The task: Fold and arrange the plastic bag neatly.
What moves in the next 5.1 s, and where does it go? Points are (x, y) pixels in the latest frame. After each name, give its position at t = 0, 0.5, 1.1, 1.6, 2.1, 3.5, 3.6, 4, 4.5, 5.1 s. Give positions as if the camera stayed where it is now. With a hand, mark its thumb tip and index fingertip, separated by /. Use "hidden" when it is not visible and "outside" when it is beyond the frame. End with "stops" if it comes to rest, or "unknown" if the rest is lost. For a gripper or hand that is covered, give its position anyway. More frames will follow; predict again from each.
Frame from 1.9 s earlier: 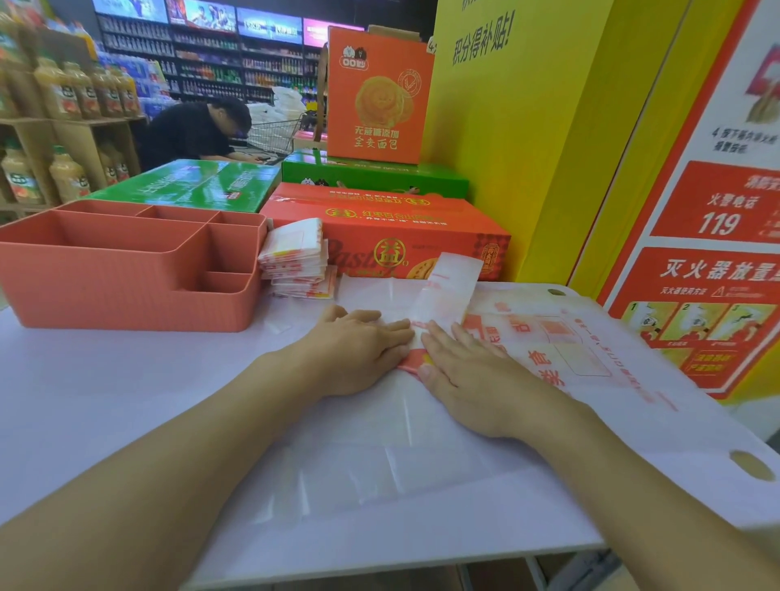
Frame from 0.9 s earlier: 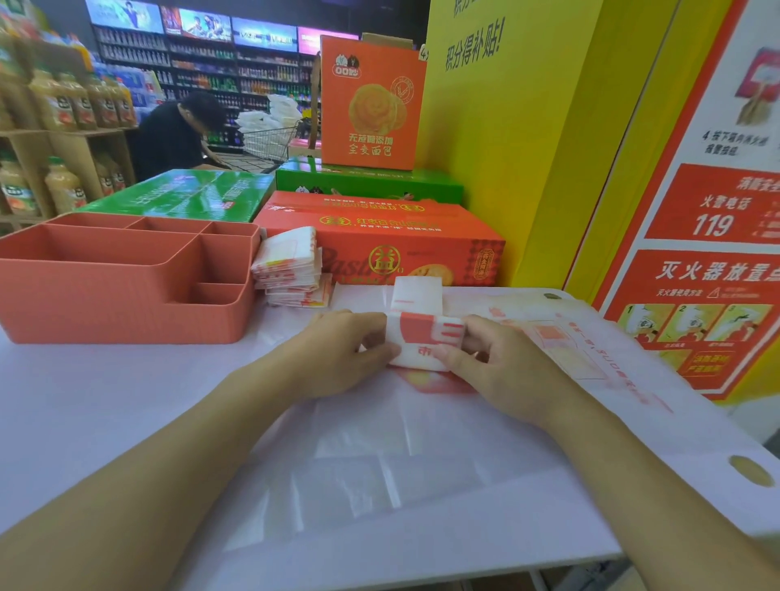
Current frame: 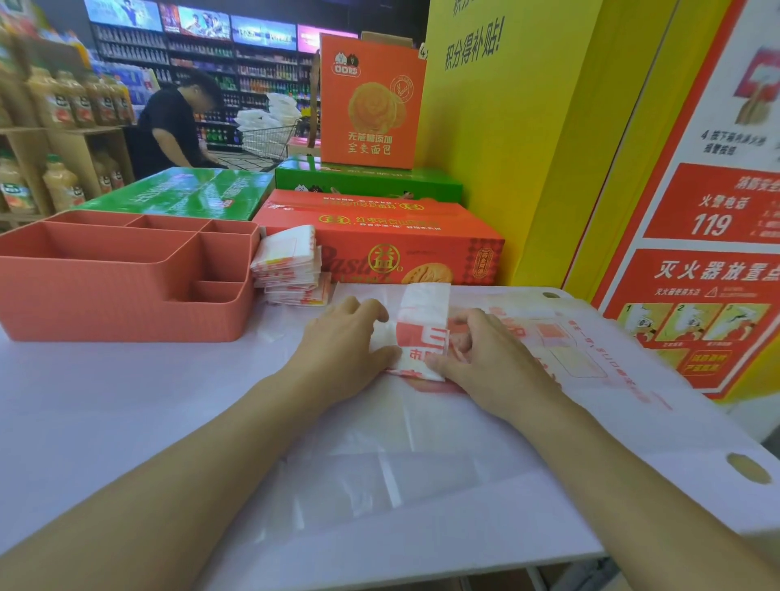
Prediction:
translucent plastic bag with red print: (417, 341) (416, 344) (411, 350) (416, 336) (415, 343) (404, 343) (406, 335) (391, 323) (398, 310) (333, 232)
left hand: (398, 345)/(386, 316) (410, 355)/(419, 331) (419, 375)/(409, 335) (396, 337)/(388, 339) (389, 329)/(375, 338) (405, 343)/(392, 318) (408, 325)/(375, 331) (393, 316)/(395, 342) (377, 306)/(397, 310) (372, 345)/(359, 319)
right hand: (429, 356)/(445, 321) (421, 360)/(420, 329) (421, 376)/(413, 340) (437, 344)/(439, 353) (434, 345)/(453, 359) (412, 353)/(414, 345) (419, 332)/(420, 347) (410, 335)/(388, 343) (425, 326)/(437, 307) (349, 250)/(352, 250)

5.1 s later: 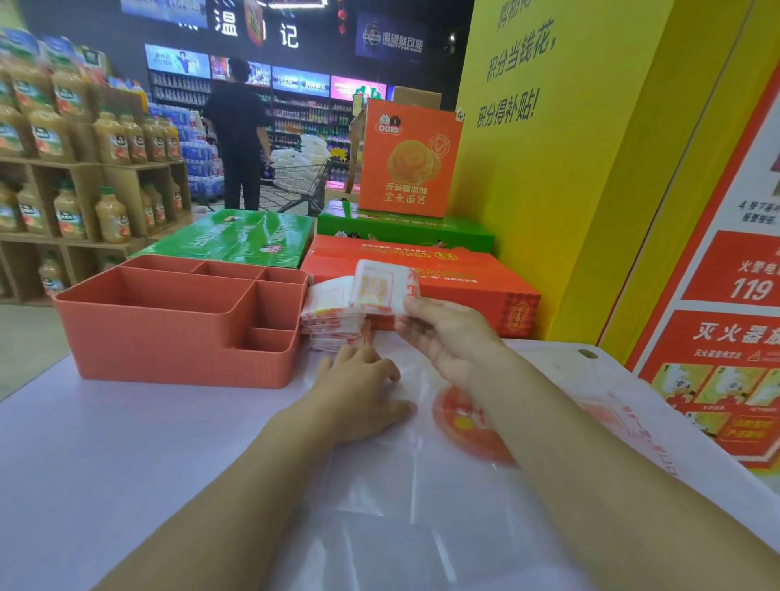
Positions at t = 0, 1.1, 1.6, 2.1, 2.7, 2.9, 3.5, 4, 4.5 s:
translucent plastic bag with red print: (384, 288) (336, 286) stops
translucent plastic bag with red print: (450, 414) (450, 414) (450, 414) (465, 435) (487, 439) (487, 432) (498, 428) (485, 426) (483, 422)
left hand: (417, 400)/(402, 372) (411, 397)/(396, 372) (420, 400)/(415, 375) (470, 529)/(467, 459) (484, 525)/(466, 464) (451, 532)/(461, 459) (392, 404)/(382, 426) (387, 398)/(365, 413) (385, 409)/(369, 407)
right hand: (400, 307)/(401, 306) (395, 317)/(405, 334) (487, 467)/(479, 441) (491, 466)/(485, 441) (616, 531)/(576, 477) (627, 515)/(588, 482) (692, 476)/(724, 506) (674, 472)/(690, 443) (558, 472)/(540, 422)

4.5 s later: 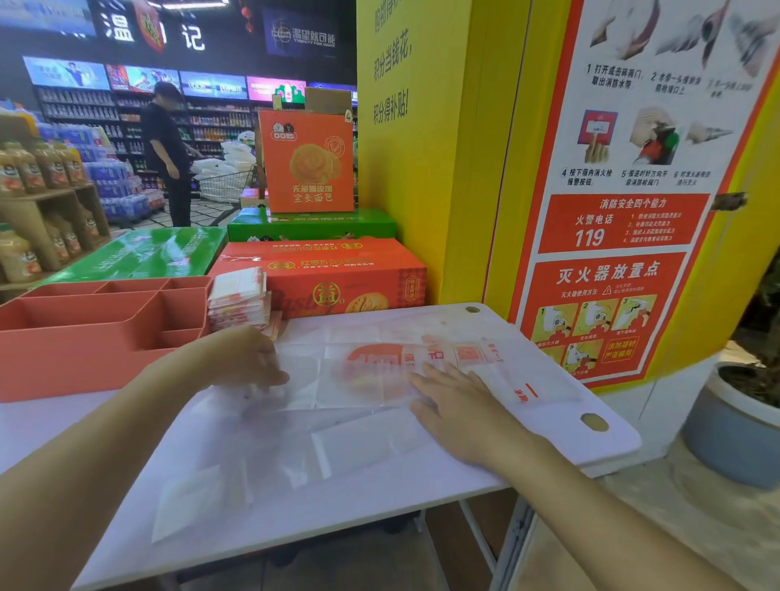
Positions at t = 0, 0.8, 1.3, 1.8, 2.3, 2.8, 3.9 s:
translucent plastic bag with red print: (374, 375) (378, 376) (374, 376) (375, 378) (377, 376) (385, 382) (392, 381)
left hand: (284, 378)/(270, 380) (370, 403)/(366, 374) (312, 394)/(297, 365) (360, 406)/(357, 372) (358, 410)/(358, 386) (326, 382)/(332, 387) (332, 377)/(351, 357)
right hand: (416, 396)/(408, 365) (418, 397)/(405, 369) (417, 397)/(407, 373) (397, 407)/(389, 375) (412, 402)/(404, 397) (457, 381)/(445, 384) (452, 378)/(436, 354)

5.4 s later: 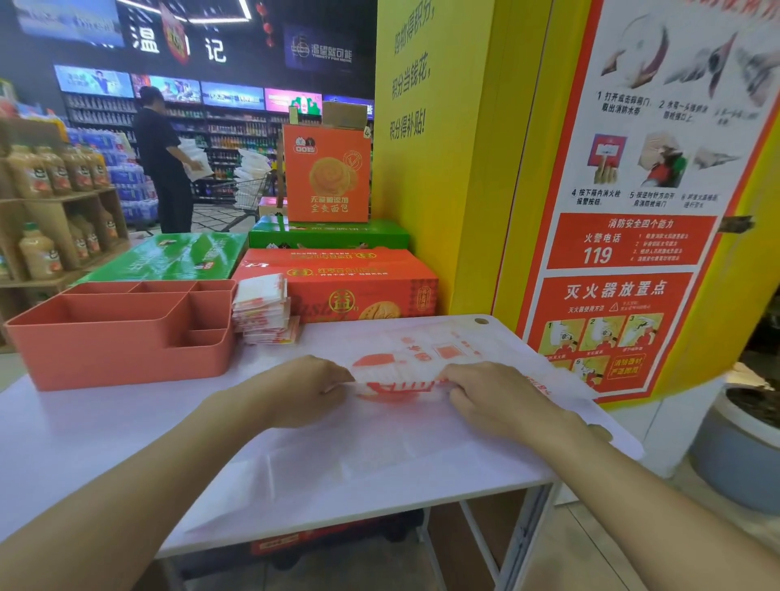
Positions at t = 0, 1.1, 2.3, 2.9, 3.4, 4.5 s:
translucent plastic bag with red print: (399, 378) (392, 370) (386, 373) (379, 375) (405, 353) (381, 370)
left hand: (339, 388)/(349, 390) (308, 366)/(308, 348) (380, 389)/(376, 360) (372, 392)/(376, 372) (358, 361)/(361, 368) (332, 369)/(341, 361)
right hand: (457, 388)/(449, 398) (445, 362)/(447, 328) (398, 387)/(395, 368) (411, 384)/(400, 380) (418, 323)/(420, 335) (393, 359)/(383, 353)

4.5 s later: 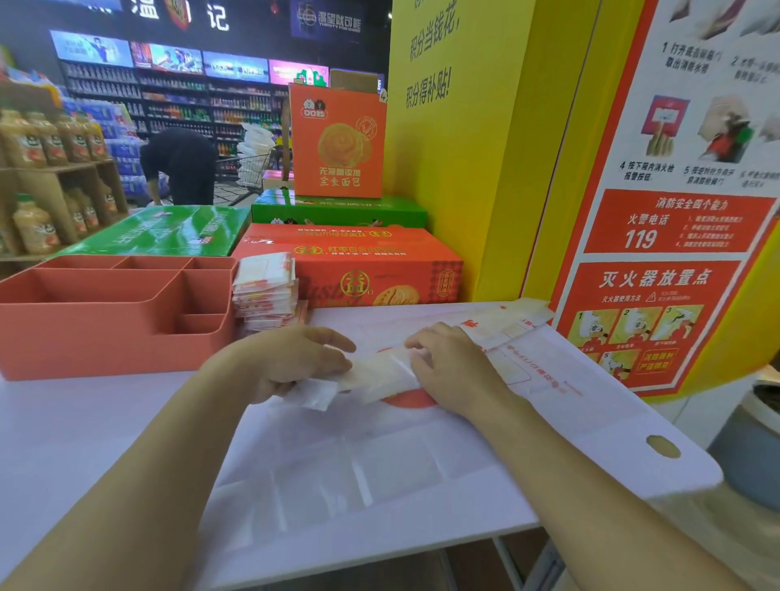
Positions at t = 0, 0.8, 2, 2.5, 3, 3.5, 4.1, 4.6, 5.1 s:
left hand: (348, 363)/(358, 353) (361, 331)/(362, 355) (356, 349)/(354, 346) (367, 359)/(369, 350) (380, 365)/(373, 368) (389, 371)/(397, 372) (379, 375)/(393, 365) (376, 395)/(385, 362) (369, 361)/(366, 363)
right hand: (416, 352)/(405, 344) (381, 357)/(390, 377) (364, 415)/(374, 364) (400, 353)/(406, 367) (407, 353)/(412, 345) (398, 368)/(387, 343) (371, 399)/(388, 369) (399, 367)/(407, 380) (422, 318)/(426, 367)

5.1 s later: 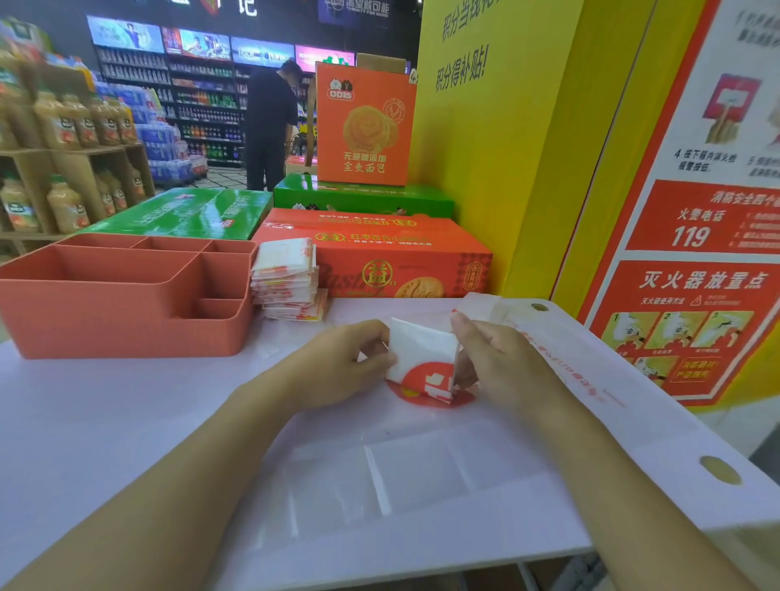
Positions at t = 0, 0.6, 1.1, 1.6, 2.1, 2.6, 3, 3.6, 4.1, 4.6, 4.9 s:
translucent plastic bag with red print: (424, 358) (435, 368) (431, 372) (427, 374) (432, 377) (437, 350) (439, 359) (436, 370) (429, 369) (431, 373) (433, 349)
left hand: (391, 356)/(388, 358) (402, 354)/(403, 360) (411, 368)/(435, 352) (415, 380)/(426, 349) (424, 411)/(423, 359) (407, 351)/(401, 368) (410, 353)/(410, 350) (419, 363)/(430, 357) (417, 373)/(427, 355) (424, 401)/(423, 355) (412, 354)/(409, 358)
right hand: (452, 314)/(453, 366) (446, 359)/(457, 347) (440, 365)/(424, 351) (431, 387)/(426, 349) (433, 392)/(434, 374) (457, 369)/(444, 349) (463, 357)/(461, 345) (451, 370)/(441, 345) (443, 381)/(433, 347) (438, 385)/(430, 365) (447, 355)/(439, 345)

